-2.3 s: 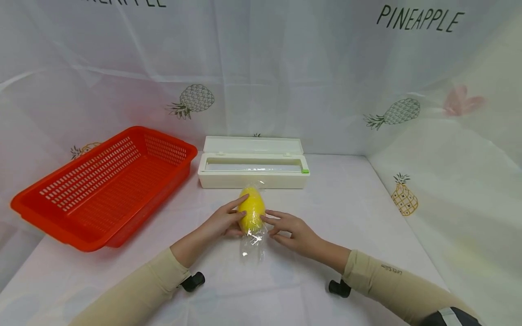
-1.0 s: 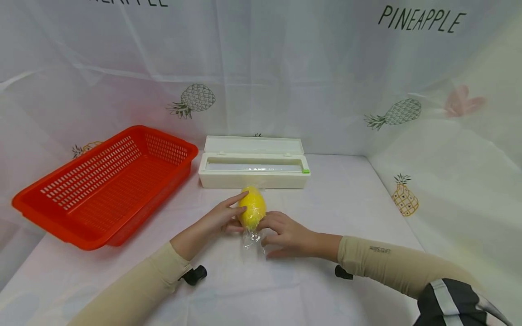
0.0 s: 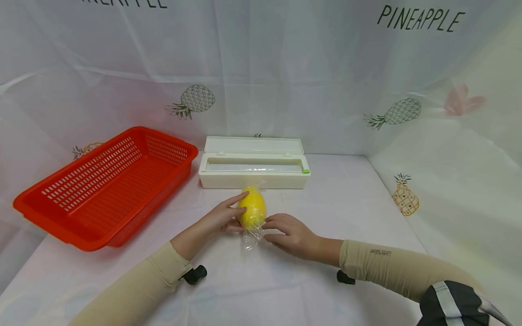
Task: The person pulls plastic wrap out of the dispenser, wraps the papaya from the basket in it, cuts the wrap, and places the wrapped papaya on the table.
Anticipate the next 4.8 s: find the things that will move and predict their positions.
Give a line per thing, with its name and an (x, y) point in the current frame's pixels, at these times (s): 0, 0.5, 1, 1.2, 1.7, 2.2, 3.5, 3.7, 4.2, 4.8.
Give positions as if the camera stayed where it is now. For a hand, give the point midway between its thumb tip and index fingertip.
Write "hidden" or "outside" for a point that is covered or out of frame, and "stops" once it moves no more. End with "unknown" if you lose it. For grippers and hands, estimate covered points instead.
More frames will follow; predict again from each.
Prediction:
yellow papaya in plastic wrap: (252, 209) (252, 210) (251, 208) (251, 208) (252, 207) (257, 207) (260, 217) stops
left hand: (246, 203) (245, 203) (249, 244) (251, 252) (254, 243) (250, 225) (253, 220) (255, 223) (253, 227) (255, 229)
right hand: (266, 242) (264, 239) (262, 232) (261, 228) (264, 226) (270, 225) (270, 214) (271, 215) (271, 221) (268, 226)

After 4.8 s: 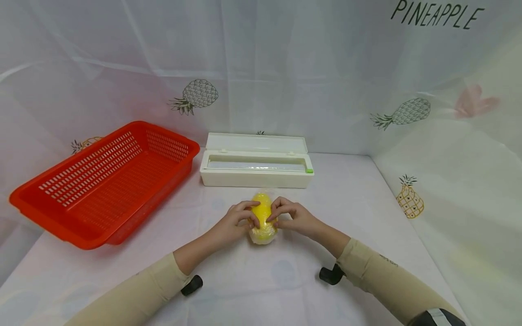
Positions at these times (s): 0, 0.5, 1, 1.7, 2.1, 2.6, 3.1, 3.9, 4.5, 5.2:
yellow papaya in plastic wrap: (263, 219) (263, 218) (265, 217) (263, 219) (264, 219) (262, 219) (261, 219) (257, 219) (257, 216) (252, 221)
left hand: (258, 230) (262, 231) (263, 229) (259, 227) (258, 230) (253, 229) (252, 230) (254, 222) (248, 211) (248, 213)
right hand: (270, 227) (272, 226) (272, 223) (274, 220) (274, 221) (274, 230) (271, 230) (271, 229) (278, 203) (256, 210)

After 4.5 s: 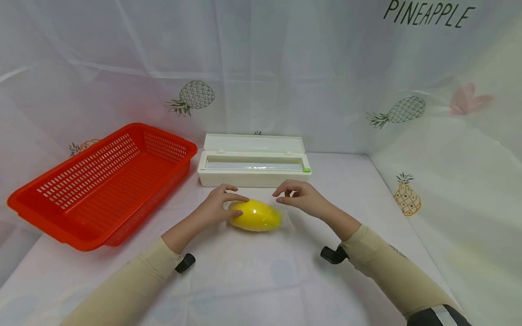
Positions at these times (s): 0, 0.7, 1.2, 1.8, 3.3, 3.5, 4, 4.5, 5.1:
yellow papaya in plastic wrap: (254, 216) (250, 221) (257, 209) (256, 207) (256, 202) stops
left hand: (245, 210) (245, 212) (253, 201) (250, 200) (256, 200) stops
right hand: (275, 202) (253, 210) (263, 198) (262, 198) (260, 237) (261, 241) (258, 239) (261, 244) (266, 228)

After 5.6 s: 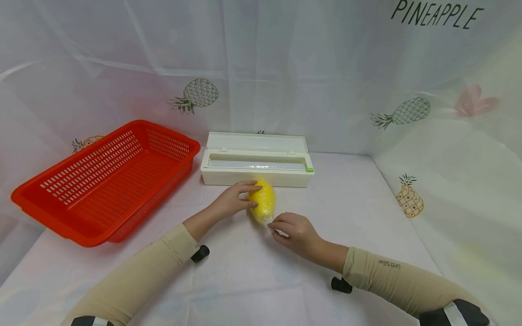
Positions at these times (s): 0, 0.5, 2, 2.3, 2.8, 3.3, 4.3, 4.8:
right hand: (271, 233) (266, 237) (276, 219) (279, 208) (275, 204) (269, 205) stops

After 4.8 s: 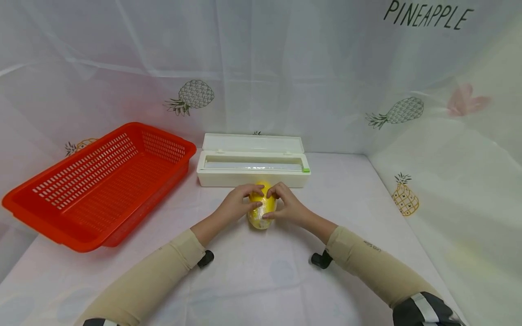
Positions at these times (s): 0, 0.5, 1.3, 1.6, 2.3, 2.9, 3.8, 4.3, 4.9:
yellow papaya in plastic wrap: (262, 205) (261, 206) (261, 208) (261, 208) (259, 209) (250, 216) (250, 211) (252, 201) (251, 199)
left hand: (264, 202) (262, 205) (262, 199) (262, 201) (255, 203) (235, 204) (233, 205) (242, 197) (240, 195)
right hand: (265, 208) (266, 214) (267, 217) (267, 217) (271, 210) (267, 217) (264, 212) (265, 199) (263, 197)

